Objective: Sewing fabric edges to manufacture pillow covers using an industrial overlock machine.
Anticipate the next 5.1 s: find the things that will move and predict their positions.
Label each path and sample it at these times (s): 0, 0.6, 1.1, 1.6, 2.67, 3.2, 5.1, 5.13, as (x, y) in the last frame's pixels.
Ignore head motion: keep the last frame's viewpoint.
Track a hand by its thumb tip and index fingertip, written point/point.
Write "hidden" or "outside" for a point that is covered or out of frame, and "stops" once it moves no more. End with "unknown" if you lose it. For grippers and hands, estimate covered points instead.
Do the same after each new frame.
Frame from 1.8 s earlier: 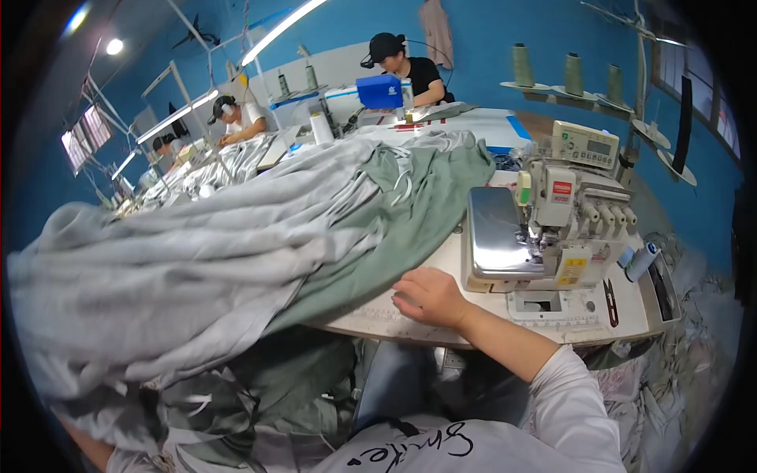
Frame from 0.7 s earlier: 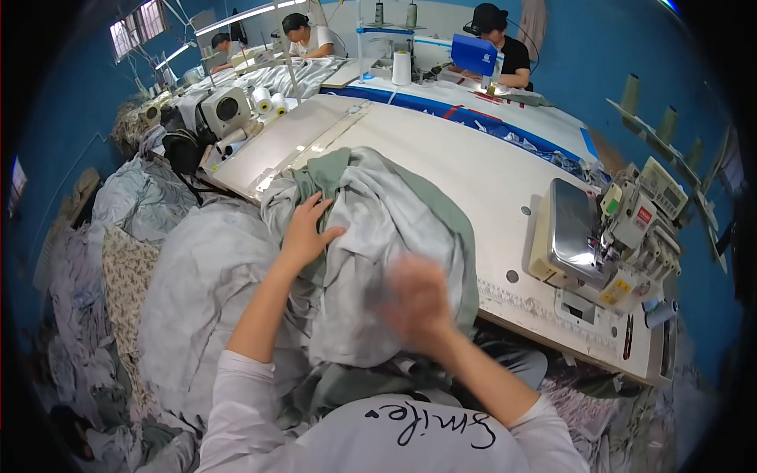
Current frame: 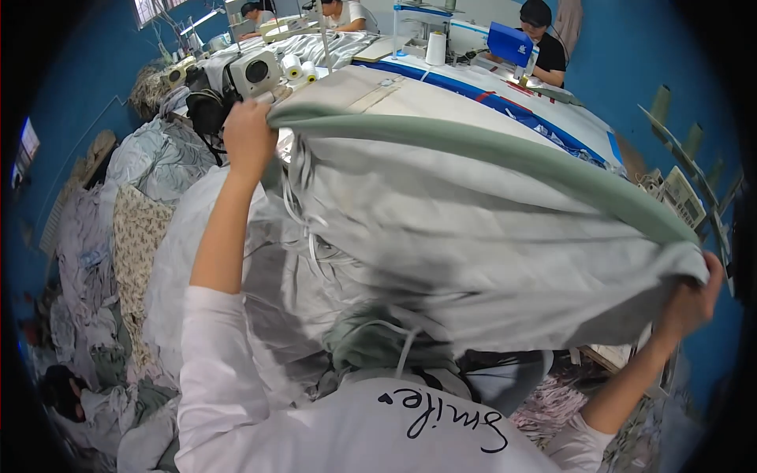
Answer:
large grey and green fabric cover: (455, 236) (406, 295) (415, 289) (482, 325) (418, 277) (489, 293) (553, 245) (540, 249)
left hand: (267, 118)/(269, 110) (550, 201)/(572, 194) (513, 88)/(529, 94) (503, 293)/(510, 289) outside (587, 191)/(603, 194) (596, 241)/(594, 241) (596, 240)/(595, 241)
right hand: (692, 269)/(703, 252) (439, 291)/(433, 274) (420, 355)/(413, 339) (577, 276)/(593, 255) (525, 418)/(519, 415) (542, 307)/(564, 295) (590, 305)/(612, 280) (571, 317)/(593, 286)

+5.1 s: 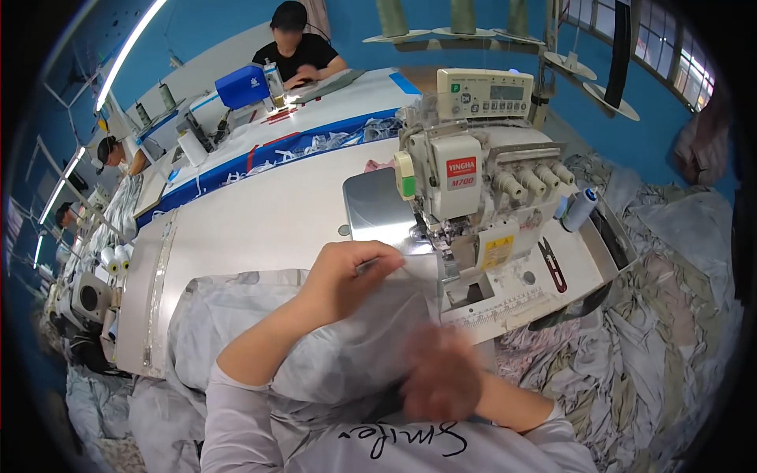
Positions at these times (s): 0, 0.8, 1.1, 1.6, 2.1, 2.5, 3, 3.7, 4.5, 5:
large grey and green fabric cover: (331, 343) (360, 334) (364, 330) (338, 351) (347, 355) (359, 323) (366, 322) (364, 297) (347, 265) (359, 306)
left hand: (395, 265)/(397, 264) (418, 261)/(423, 256) (417, 261)/(421, 252) (423, 309)/(437, 295) (401, 306)/(433, 290) (375, 240)/(407, 227) (312, 386)/(300, 373) (254, 289)/(257, 308) (183, 82)/(190, 69) (279, 325)/(283, 319)
right hand: (406, 394)/(396, 366) (458, 254)/(467, 236) (467, 275)/(479, 252) (476, 316)/(492, 281) (448, 306)/(449, 306) (445, 297)/(450, 306) (451, 294)/(455, 302) stops

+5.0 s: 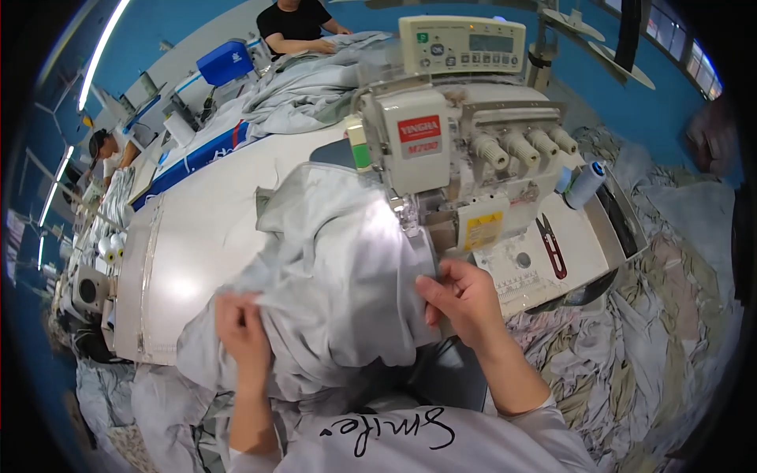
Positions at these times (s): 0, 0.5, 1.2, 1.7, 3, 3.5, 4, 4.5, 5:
large grey and green fabric cover: (325, 290) (287, 250) (321, 287) (284, 258) (301, 274) (287, 249) (319, 246) (304, 271) (299, 244)
left hand: (251, 308)/(255, 302) (129, 115)/(129, 105) (235, 278)/(235, 278) (118, 101)/(113, 94) (169, 173)/(168, 178) (161, 72)/(158, 79) (248, 177)/(234, 159) (230, 245)/(228, 242) (155, 91)/(150, 87)

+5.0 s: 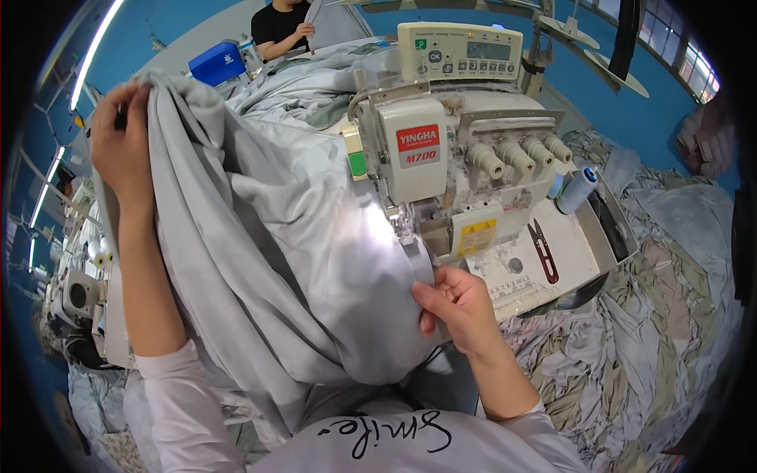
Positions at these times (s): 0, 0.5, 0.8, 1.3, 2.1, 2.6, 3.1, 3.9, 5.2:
large grey and green fabric cover: (290, 254) (310, 251) (290, 273) (296, 277) (279, 257) (251, 243) (244, 234) (242, 267) (226, 270)
left hand: (140, 91)/(135, 86) (240, 203)/(223, 164) (274, 309)/(270, 310) (193, 202)/(197, 205) (150, 35)/(153, 38) unknown
right hand: (417, 289)/(424, 294) (418, 288)/(428, 298) (415, 289)/(417, 294) (416, 289)/(419, 295) (415, 288)/(424, 298) (413, 295)/(432, 310) (412, 294)/(428, 307) (427, 280)/(418, 294) (328, 388)/(336, 360)

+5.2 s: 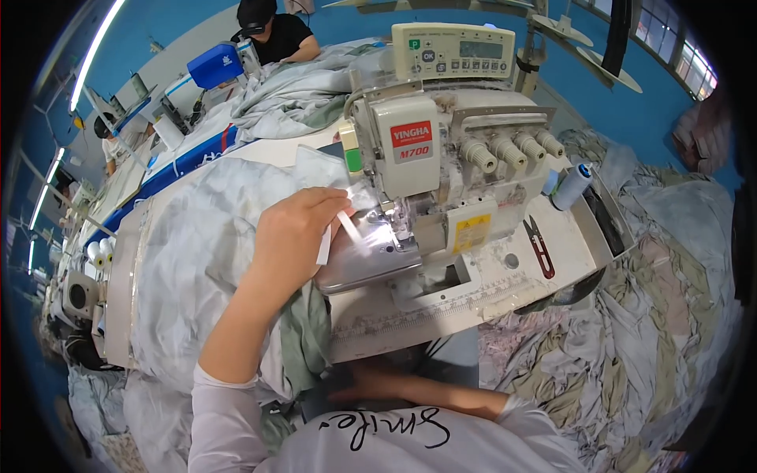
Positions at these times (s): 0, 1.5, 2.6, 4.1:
large grey and green fabric cover: (231, 266) (253, 299) (300, 305) (296, 256)
left hand: (340, 221)/(348, 208) (354, 289)/(368, 275) (278, 355)/(277, 342) (160, 149)/(162, 144)
right hand: (329, 384)/(337, 357) (417, 331)/(430, 309) (414, 287)/(418, 293) (414, 286)/(415, 291)

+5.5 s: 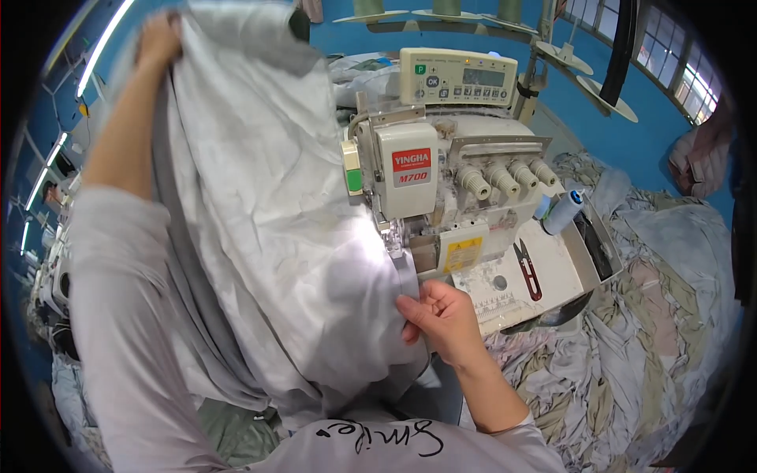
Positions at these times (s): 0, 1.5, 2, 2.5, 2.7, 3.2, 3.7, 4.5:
large grey and green fabric cover: (284, 231) (311, 315) (321, 314) (311, 294) (298, 268) (289, 224) (329, 251) (309, 269)
left hand: (178, 25)/(165, 18) (329, 396)/(314, 366) (284, 372)/(271, 364) (171, 262)/(173, 255) (144, 177)/(146, 166) (166, 2)/(158, 3) (259, 245)/(249, 202) (218, 112)/(218, 108)
right hand: (400, 303)/(411, 312) (411, 281)/(420, 291) (410, 287)/(416, 295) (412, 289)/(416, 296) (409, 290)/(418, 297) (410, 292)/(421, 299) stops

